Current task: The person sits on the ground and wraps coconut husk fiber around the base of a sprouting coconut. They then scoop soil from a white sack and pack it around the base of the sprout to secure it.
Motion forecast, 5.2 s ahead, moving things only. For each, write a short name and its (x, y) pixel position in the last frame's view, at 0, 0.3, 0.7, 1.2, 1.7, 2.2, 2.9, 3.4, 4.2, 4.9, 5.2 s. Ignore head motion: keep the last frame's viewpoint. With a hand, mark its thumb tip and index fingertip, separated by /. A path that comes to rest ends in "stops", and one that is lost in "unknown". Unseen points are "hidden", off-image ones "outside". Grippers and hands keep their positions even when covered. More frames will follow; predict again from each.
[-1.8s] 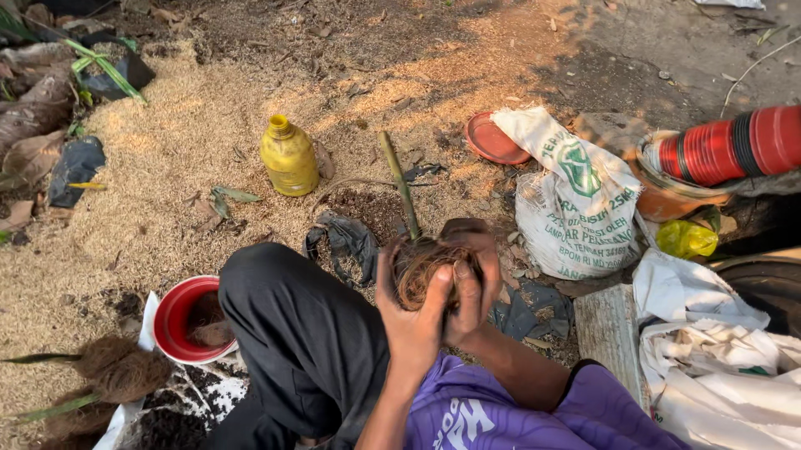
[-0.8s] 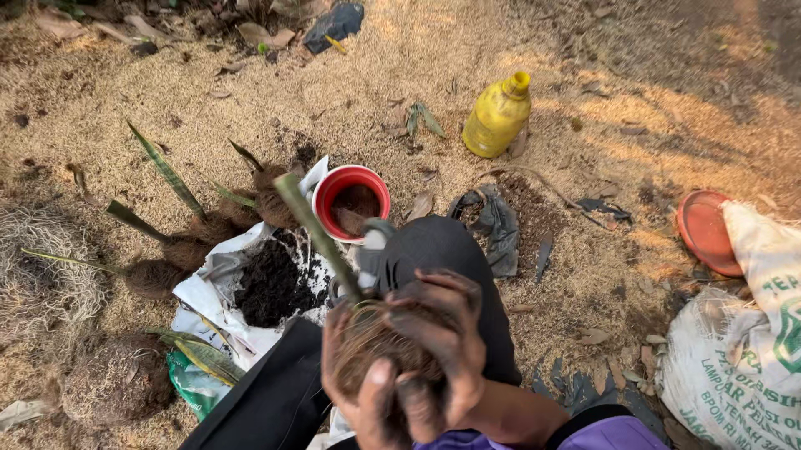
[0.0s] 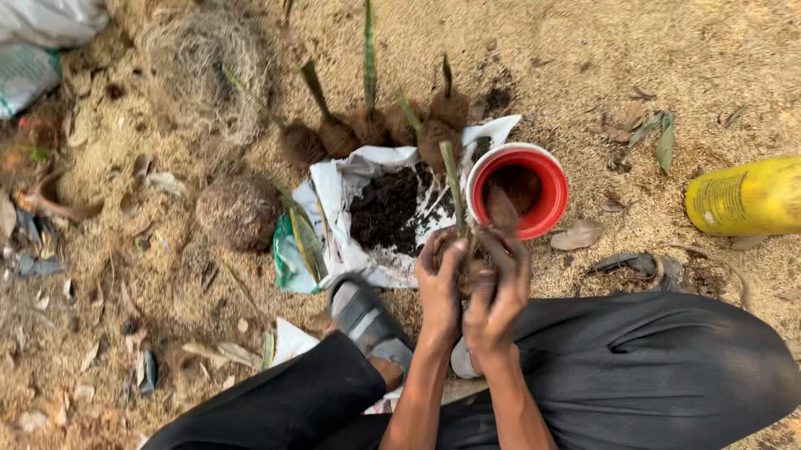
fiber-wrapped ball with green shoot: (474, 260) (462, 232) (413, 216) (423, 213) (447, 230) (423, 225) (437, 217) (429, 225) (439, 219) (425, 240) (423, 240)
small tuft of brown coconut fiber: (501, 209) (501, 209) (501, 209) (501, 209) (501, 209) (505, 203) (451, 214) hidden hidden hidden hidden
left hand: (458, 243)/(464, 235) (455, 223)/(459, 207) (407, 196)/(416, 187) (396, 201)/(411, 186) (425, 194)/(440, 196) (382, 206)/(411, 198) (385, 214)/(436, 193) (429, 206)/(422, 199) (410, 208)/(418, 181) (391, 216)/(408, 217) (384, 222)/(404, 217)
right hand: (482, 266)/(487, 237) (474, 238)/(458, 207) (427, 202)/(410, 179) (416, 202)/(423, 184) (476, 195)/(463, 189) (499, 214)/(518, 200) (466, 212)/(467, 200) (460, 213)/(469, 200) (431, 230)/(454, 202) (470, 220)/(452, 220) (449, 226)/(442, 205)

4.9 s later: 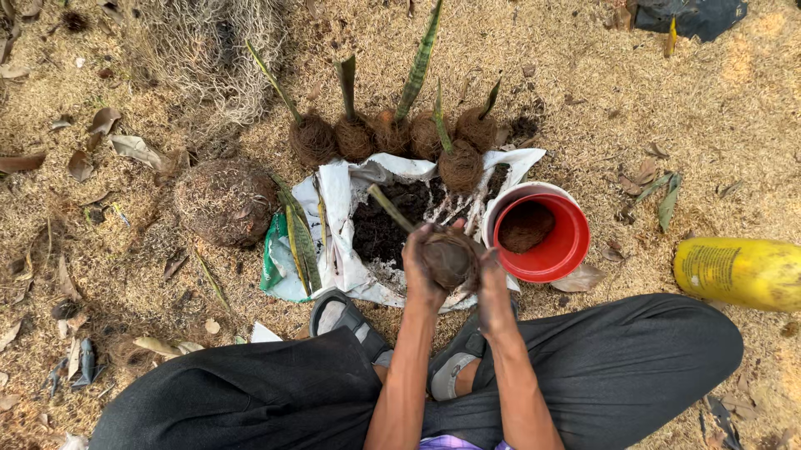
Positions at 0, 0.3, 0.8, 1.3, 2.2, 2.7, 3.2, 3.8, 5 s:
fiber-wrapped ball with green shoot: (448, 259) (442, 256) (468, 242) (427, 248) (449, 247) (461, 252) (473, 263) (416, 255) (449, 279)
large clump of brown coconut fiber: (526, 226) (526, 226) (526, 226) (526, 226) (527, 225) (562, 239) (536, 229) (623, 255) (559, 244)
loose wad of brown coconut fiber: hidden hidden hidden hidden hidden hidden hidden (429, 205) (469, 222)
left hand: (419, 229)/(435, 233) (406, 232)/(427, 231) (438, 231)/(456, 220) (391, 236)/(428, 223) (418, 229)/(449, 225) (441, 226)/(464, 223) (461, 233)/(490, 233) (385, 246)/(411, 212) (420, 271)/(450, 241)
right hand: (500, 249)/(473, 241) (484, 254)/(473, 229) (485, 249)/(490, 232) (480, 251)/(480, 250) (510, 231)/(527, 229) (583, 240)/(610, 216) (551, 228)/(573, 209) (626, 244)/(657, 253) (568, 242)/(578, 221)

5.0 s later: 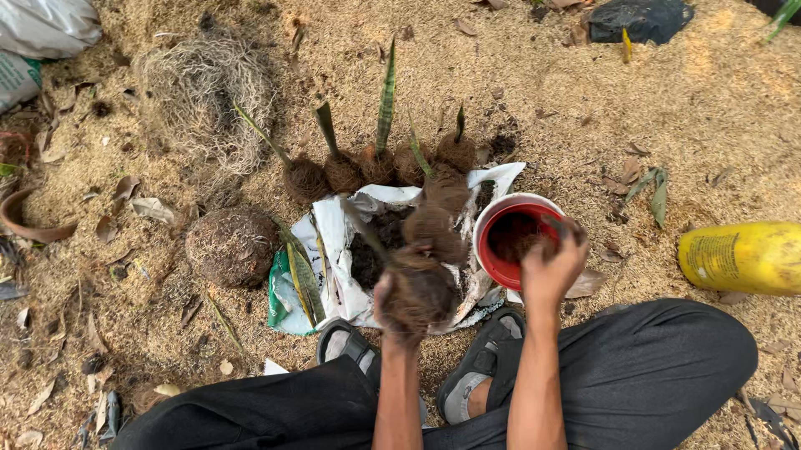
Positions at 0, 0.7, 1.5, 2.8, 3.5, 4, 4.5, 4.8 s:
fiber-wrapped ball with green shoot: (419, 289) (439, 268) (433, 263) (423, 260) (462, 264) (459, 269) (447, 285) (440, 289)
loose wad of brown coconut fiber: (432, 231) (513, 259) (453, 261) hidden hidden hidden hidden hidden
left hand: (386, 283)/(419, 253) (420, 247)/(431, 236) (407, 248)/(425, 238) (419, 262)/(416, 243) (440, 259)/(432, 236) (401, 262)/(371, 237) (442, 281)/(449, 258) (445, 295)/(446, 266)
right hand: (542, 242)/(549, 220) (502, 264)/(509, 236) (438, 277)/(448, 247) (430, 277)/(446, 237) (465, 279)/(484, 245) (467, 284)/(475, 250) (466, 284)/(460, 257) (461, 271)/(440, 258)

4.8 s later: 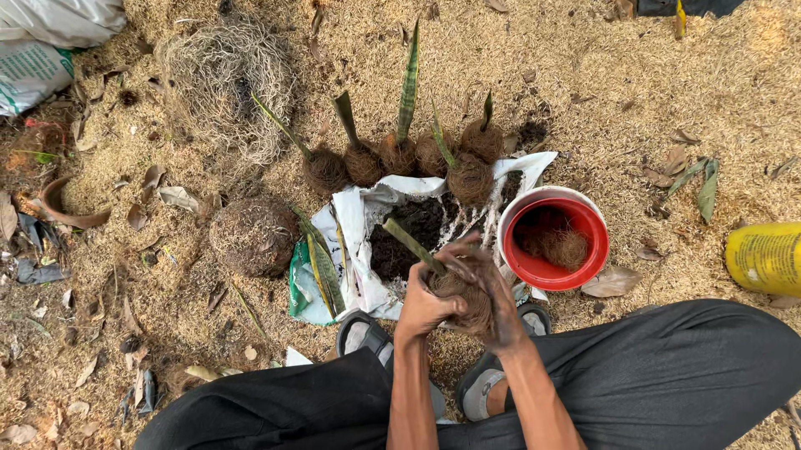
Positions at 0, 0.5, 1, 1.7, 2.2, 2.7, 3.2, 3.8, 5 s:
fiber-wrapped ball with green shoot: (462, 294) (438, 272) (463, 274) (441, 275) (460, 278) (464, 272) (444, 278) (455, 283) (443, 276)
left hand: (467, 305)/(468, 271) (404, 255)/(421, 248) (438, 245)/(448, 246) (396, 251)/(419, 248) (454, 256)/(469, 254) (447, 251)/(464, 242) (415, 242)/(426, 250) (454, 259)/(466, 258) (409, 249)/(422, 245)
right hand: (484, 274)/(463, 257) (532, 254)/(479, 252) (491, 287)/(492, 242) (498, 312)/(505, 251) (495, 266)/(479, 252) (469, 274)/(483, 245) (479, 272)/(490, 252) (483, 260)/(467, 249) (448, 331)/(480, 269)

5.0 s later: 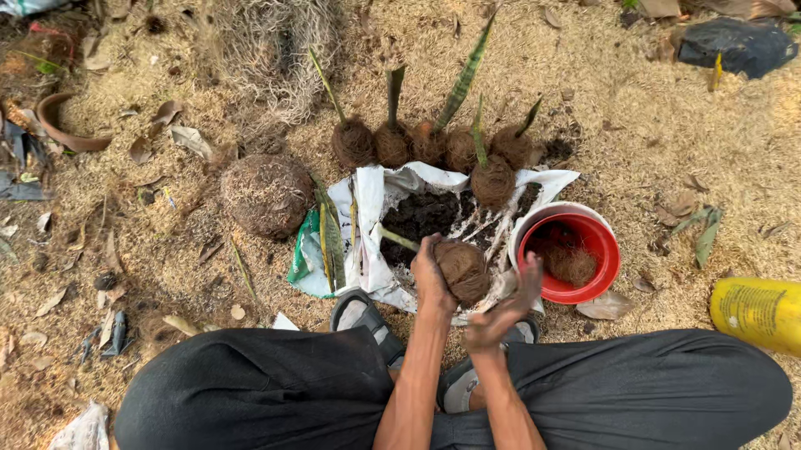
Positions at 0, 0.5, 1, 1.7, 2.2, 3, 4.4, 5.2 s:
fiber-wrapped ball with green shoot: (459, 270) (478, 268) (453, 268) (474, 272) (467, 264) (459, 267) (480, 280) (451, 262)
left hand: (431, 237)/(443, 236) (467, 242)/(478, 246) (427, 233)/(437, 240) (466, 240)/(478, 245) (454, 241)/(464, 241) (440, 236)/(445, 239) (490, 265)/(496, 256) (415, 228)/(445, 230)
right hand: (483, 318)/(523, 265) (501, 257)/(489, 244) (522, 281)/(504, 247) (511, 263)/(487, 254) (489, 263)/(482, 243) (471, 290)/(495, 251) (506, 268)/(483, 258) (452, 301)/(500, 253)

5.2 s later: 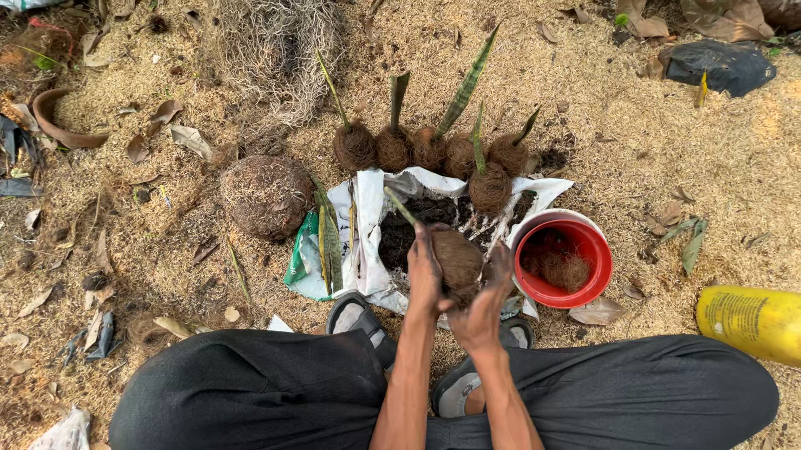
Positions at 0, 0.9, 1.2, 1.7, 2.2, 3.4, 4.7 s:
fiber-wrapped ball with green shoot: (453, 262) (465, 260) (490, 266) (497, 280) (466, 247) (528, 162) (499, 189)
left hand: (418, 229)/(446, 232) (449, 227)/(465, 227) (484, 245)/(492, 237) (511, 271)/(505, 257) (481, 244)/(472, 229) (418, 215)/(438, 197) (404, 231)/(410, 225)
right hand: (455, 300)/(502, 255) (495, 283)/(517, 261) (511, 263)/(504, 250) (513, 265)/(496, 259) (525, 267)/(531, 255) (506, 182)/(522, 147) (294, 228)/(314, 215)

